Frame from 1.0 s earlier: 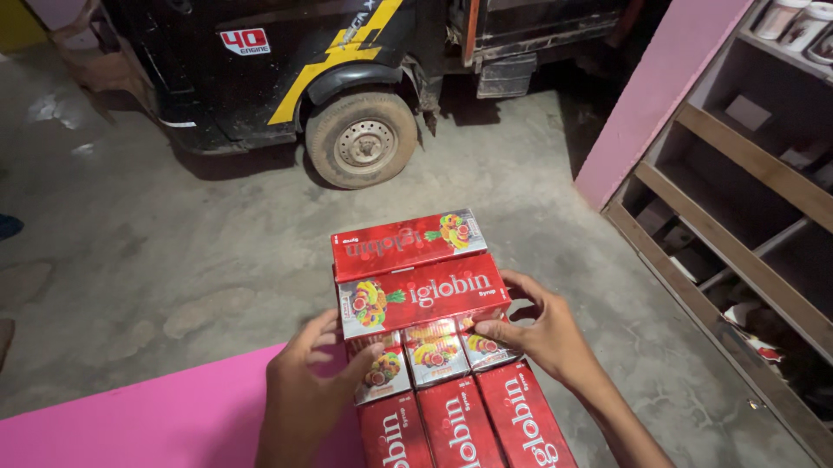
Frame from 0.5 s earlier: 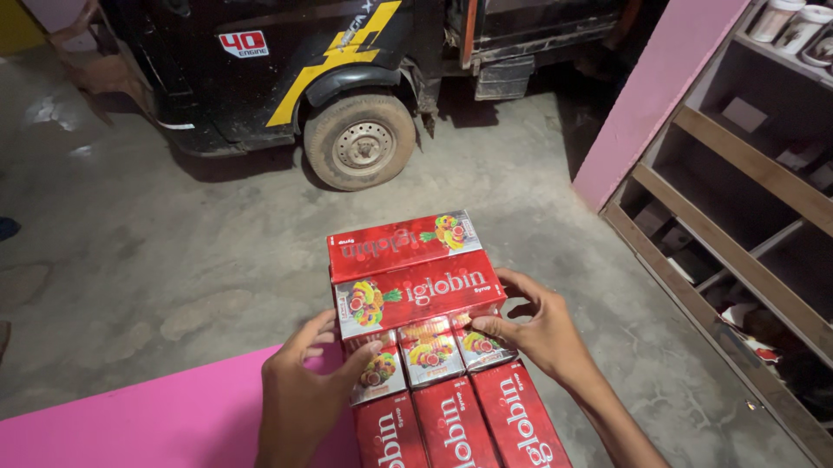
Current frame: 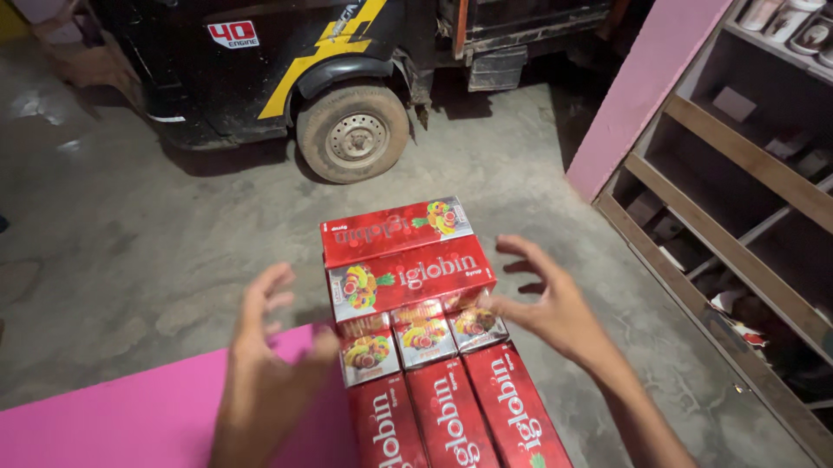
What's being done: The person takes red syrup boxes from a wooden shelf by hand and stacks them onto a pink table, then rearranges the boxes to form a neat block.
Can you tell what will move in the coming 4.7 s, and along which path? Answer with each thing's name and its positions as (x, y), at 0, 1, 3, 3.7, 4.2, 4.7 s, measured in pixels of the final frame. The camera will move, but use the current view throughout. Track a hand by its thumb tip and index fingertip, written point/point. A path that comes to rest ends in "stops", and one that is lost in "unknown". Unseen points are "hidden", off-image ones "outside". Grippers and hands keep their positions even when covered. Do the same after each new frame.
left hand: (335, 336)/(290, 268) (713, 372)/(636, 208) unknown

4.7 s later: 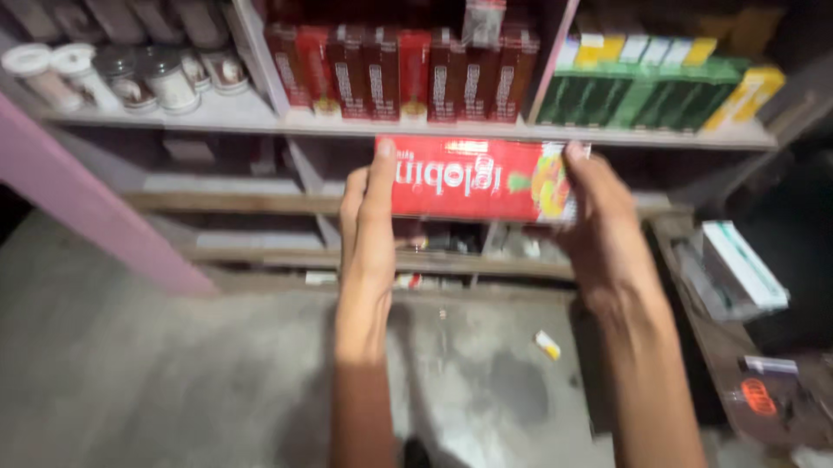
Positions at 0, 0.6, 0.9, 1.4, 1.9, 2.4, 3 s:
red iglobin syrup box: (479, 179) (631, 439) outside outside outside hidden hidden
left hand: (381, 151)/(405, 172) (519, 455)/(510, 397) outside/(536, 441) outside outside unknown
right hand: (576, 150)/(545, 164) (790, 439)/(717, 396) outside outside outside unknown

